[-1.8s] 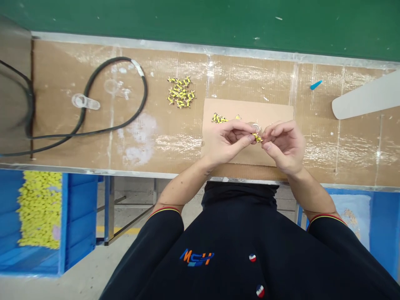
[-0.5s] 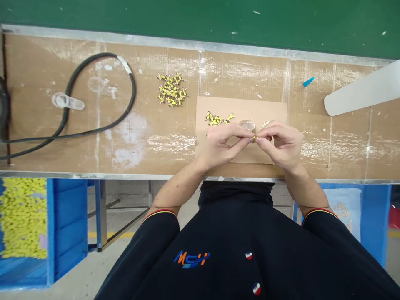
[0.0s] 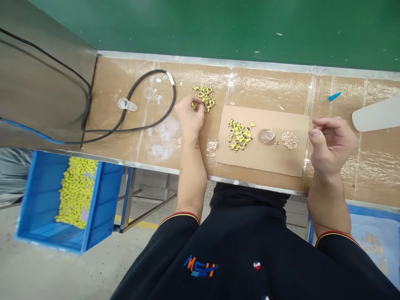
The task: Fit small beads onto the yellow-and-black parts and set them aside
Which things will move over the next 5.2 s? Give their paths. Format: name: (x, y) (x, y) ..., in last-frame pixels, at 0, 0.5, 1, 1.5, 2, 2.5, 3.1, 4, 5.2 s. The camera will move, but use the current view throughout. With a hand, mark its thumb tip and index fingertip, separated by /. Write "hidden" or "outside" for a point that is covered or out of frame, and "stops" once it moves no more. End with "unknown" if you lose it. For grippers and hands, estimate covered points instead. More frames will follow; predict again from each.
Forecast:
yellow-and-black part: hidden hidden hidden (238, 124) (241, 118) (259, 141) (258, 139) (250, 121) (270, 138)
small beige bead: hidden hidden hidden (292, 138) (299, 133) (276, 143) (277, 141) (272, 138) (285, 142)
left hand: (198, 106)/(201, 104) (230, 130)/(240, 123) (234, 128)/(235, 129) (234, 127)/(238, 125) (243, 123)/(243, 119) (278, 149)/(274, 147) (273, 140)/(268, 137) (260, 125)/(252, 116) (276, 145)/(262, 141)
right hand: (310, 131)/(312, 123) (289, 145)/(286, 141) (289, 145)/(287, 149) (295, 139)/(291, 142) (299, 132)/(296, 134) (276, 144)/(275, 144) (277, 146)/(298, 140) (274, 139)/(285, 136) (287, 146)/(307, 135)

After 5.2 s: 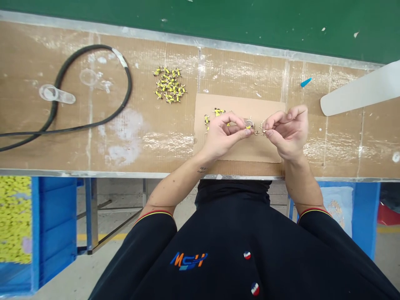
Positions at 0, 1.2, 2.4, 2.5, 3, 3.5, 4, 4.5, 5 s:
yellow-and-black part: (249, 127) (252, 130) (253, 130) (253, 131) (253, 132) (253, 133) (251, 130) (253, 131) (171, 89)
small beige bead: (264, 131) (256, 130) hidden hidden hidden hidden hidden hidden hidden
left hand: (255, 134)/(241, 131) (257, 138)/(251, 131) (256, 136)/(254, 130) (255, 135)/(255, 131) (252, 135)/(256, 135) (251, 135)/(256, 135) (251, 135)/(251, 131) (251, 136)/(254, 131) (174, 91)/(174, 88)
right hand: (266, 135)/(283, 122) (258, 133)/(275, 124) (254, 134)/(273, 124) (254, 134)/(272, 123) (253, 133)/(270, 125) (249, 133)/(267, 123) (253, 137)/(256, 131) (253, 139)/(258, 138) (276, 120)/(278, 118)

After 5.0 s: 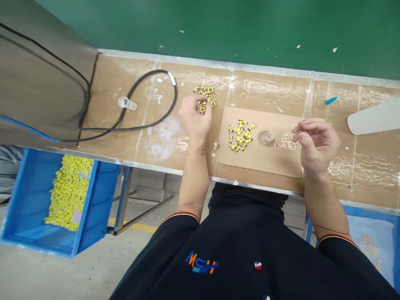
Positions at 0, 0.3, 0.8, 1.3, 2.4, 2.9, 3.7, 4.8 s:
left hand: (207, 104)/(208, 101) (200, 108)/(201, 102) (235, 126)/(239, 118) (249, 130)/(254, 129) (249, 120)/(250, 120) stops
right hand: (298, 134)/(300, 133) (309, 126)/(311, 125) (286, 137)/(281, 135) (289, 136)/(285, 138) (297, 136)/(288, 137) (292, 139)/(282, 140) (283, 142)/(272, 138) (283, 141)/(273, 138)

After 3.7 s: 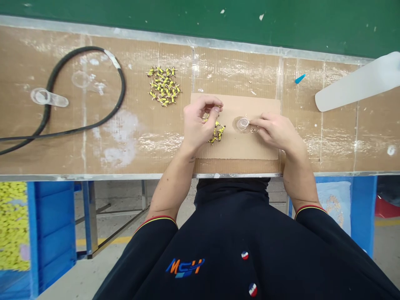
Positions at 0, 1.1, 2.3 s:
left hand: (219, 108)/(222, 107) (219, 108)/(221, 106) (241, 126)/(245, 129)
right hand: (259, 127)/(249, 124) (259, 127)/(250, 125) (261, 124)/(263, 120)

